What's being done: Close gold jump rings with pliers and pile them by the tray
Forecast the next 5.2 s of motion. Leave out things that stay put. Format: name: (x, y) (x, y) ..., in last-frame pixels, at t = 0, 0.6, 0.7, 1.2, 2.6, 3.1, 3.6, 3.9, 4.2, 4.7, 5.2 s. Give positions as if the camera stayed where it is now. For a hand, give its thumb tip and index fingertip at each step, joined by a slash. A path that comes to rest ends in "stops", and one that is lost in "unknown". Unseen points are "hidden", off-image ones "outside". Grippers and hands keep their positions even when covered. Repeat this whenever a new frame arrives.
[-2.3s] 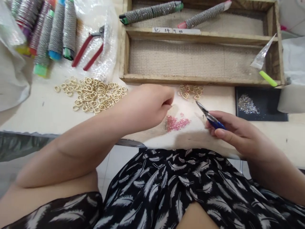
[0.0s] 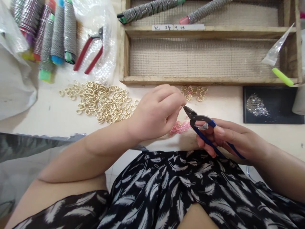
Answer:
blue-handled pliers: (205, 127) (205, 127) (205, 127) (205, 127) (203, 128) (207, 124) (203, 121) (205, 123) (208, 123) stops
gold jump ring: (183, 106) (183, 105) (182, 105) (182, 104) (181, 108) (180, 100) (184, 100) (186, 100) stops
left hand: (177, 104)/(183, 109) (177, 104)/(182, 109) (177, 104)/(183, 109) (177, 102)/(177, 105) (180, 112)/(179, 110) (179, 105)/(180, 98) (183, 104)/(182, 106) (182, 103)/(187, 103) (182, 102)/(191, 102) (185, 103)/(191, 102) (184, 105)/(189, 102)
right hand: (212, 130)/(201, 136) (212, 127)/(194, 130) (213, 127)/(194, 130) (210, 130)/(201, 139) (209, 136)/(201, 142) (212, 130)/(206, 139) (203, 131)/(202, 137) (210, 125)/(200, 132) (216, 122)/(197, 123) (218, 123)/(198, 126) (221, 125)/(198, 126)

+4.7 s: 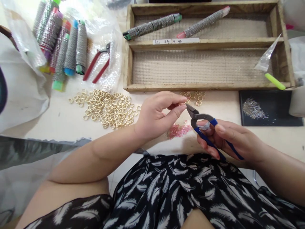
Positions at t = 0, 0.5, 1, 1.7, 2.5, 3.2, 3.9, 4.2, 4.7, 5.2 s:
blue-handled pliers: (206, 127) (207, 128) (205, 128) (204, 129) (205, 131) (204, 132) (199, 136) (201, 135) (204, 133) (206, 134)
gold jump ring: (185, 104) (185, 104) (184, 104) (184, 107) (183, 109) (181, 111) (177, 116) (180, 115) (183, 112) (183, 111)
left hand: (183, 108)/(189, 106) (183, 109)/(187, 106) (179, 108)/(188, 105) (181, 110)/(186, 110) (183, 115)/(181, 111) (184, 118)/(174, 111) (177, 123)/(174, 114) (184, 120)/(175, 111) (184, 115)/(182, 115) (181, 114)/(187, 114)
right hand: (214, 126)/(196, 129) (217, 127)/(196, 129) (209, 131)/(200, 138) (210, 131)/(197, 135) (213, 133)/(195, 133) (210, 134)/(196, 140) (204, 139)/(198, 150) (206, 139)/(195, 144) (212, 136)/(194, 138) (214, 135)/(196, 136)

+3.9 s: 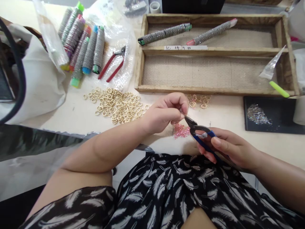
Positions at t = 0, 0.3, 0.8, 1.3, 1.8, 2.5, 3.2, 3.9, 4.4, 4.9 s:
blue-handled pliers: (204, 136) (206, 135) (209, 134) (211, 134) (210, 134) (206, 136) (204, 137) (205, 137) (208, 136) (211, 134)
gold jump ring: (184, 116) (187, 115) (190, 112) (190, 112) (189, 113) (185, 118) (183, 120) (185, 120) (187, 115) (189, 114)
left hand: (184, 122)/(182, 114) (191, 120)/(183, 111) (192, 115)/(190, 115) (188, 114)/(194, 114) (186, 114)/(188, 117) (182, 116)/(183, 122) (178, 120)/(180, 126) (182, 120)/(183, 123) (186, 115)/(188, 118) (186, 116)/(196, 114)
right hand: (210, 139)/(203, 150) (211, 138)/(200, 144) (217, 136)/(199, 138) (219, 135)/(201, 136) (217, 136)/(202, 140) (213, 138)/(200, 144) (209, 140)/(204, 150) (211, 139)/(200, 143) (213, 136)/(199, 137) (220, 133)/(206, 144)

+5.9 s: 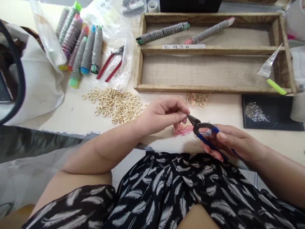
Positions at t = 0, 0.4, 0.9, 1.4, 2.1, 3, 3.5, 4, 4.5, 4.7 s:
blue-handled pliers: (208, 134) (211, 134) (210, 134) (208, 134) (206, 133) (203, 128) (203, 126) (211, 120) (215, 121) (215, 120)
gold jump ring: (187, 115) (189, 114) (188, 114) (188, 114) (188, 113) (188, 109) (188, 109) hidden hidden hidden
left hand: (189, 120)/(186, 114) (186, 119)/(189, 116) (187, 118)/(187, 117) (183, 115)/(188, 117) (180, 114)/(187, 115) (184, 111)/(186, 114) (184, 111)/(188, 111) (181, 108)/(185, 108) (189, 120)/(188, 125) (190, 119)/(189, 125)
right hand: (216, 135)/(200, 138) (221, 134)/(205, 143) (219, 135)/(202, 141) (216, 135)/(203, 143) (209, 135)/(208, 150) (203, 135)/(207, 146) (204, 138)/(192, 128) (209, 129)/(209, 113) (213, 131)/(211, 114) (213, 130)/(210, 113)

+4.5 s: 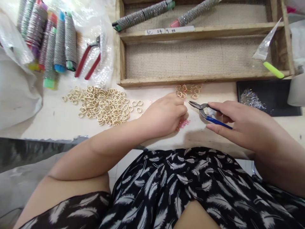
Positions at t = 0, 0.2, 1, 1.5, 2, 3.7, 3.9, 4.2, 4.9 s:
blue-handled pliers: (209, 113) (209, 112) (208, 116) (201, 117) (201, 117) (206, 116) stops
left hand: (181, 114)/(181, 120) (183, 113)/(183, 119) (177, 102)/(173, 101) (180, 104)/(170, 102) (176, 101)/(171, 100) (142, 102)/(143, 105) (142, 102)/(144, 106) (135, 108)/(138, 113) (133, 109)/(139, 108)
right hand: (207, 124)/(204, 106) (207, 123)/(204, 105) (205, 129)/(197, 108) (204, 131)/(192, 116) (201, 133)/(191, 115) (203, 128)/(195, 111) stops

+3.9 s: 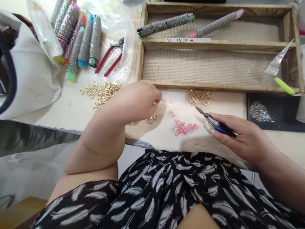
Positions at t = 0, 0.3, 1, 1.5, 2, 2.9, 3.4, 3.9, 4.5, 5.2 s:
blue-handled pliers: (215, 122) (216, 123) (216, 122) (216, 122) (213, 123) (211, 124) (212, 128) stops
gold jump ring: hidden hidden (149, 106) (175, 110) (188, 106) (190, 107) (192, 108) (191, 107) (191, 109) (188, 110)
left hand: (155, 103)/(155, 106) (147, 107)/(148, 112) (145, 108)/(150, 108) (171, 107)/(171, 111) (186, 106)/(189, 107) (189, 107)/(193, 110) (184, 108)/(187, 114) (188, 109)/(193, 108) (189, 109)/(191, 112) (185, 107)/(191, 104)
right hand: (211, 132)/(205, 116) (212, 133)/(206, 116) (212, 132)/(204, 116) (211, 133)/(204, 117) (210, 134)/(203, 119) (212, 134)/(209, 135) (212, 136)/(213, 141) (214, 135)/(214, 143) (213, 134)/(213, 142) (218, 134)/(214, 143)

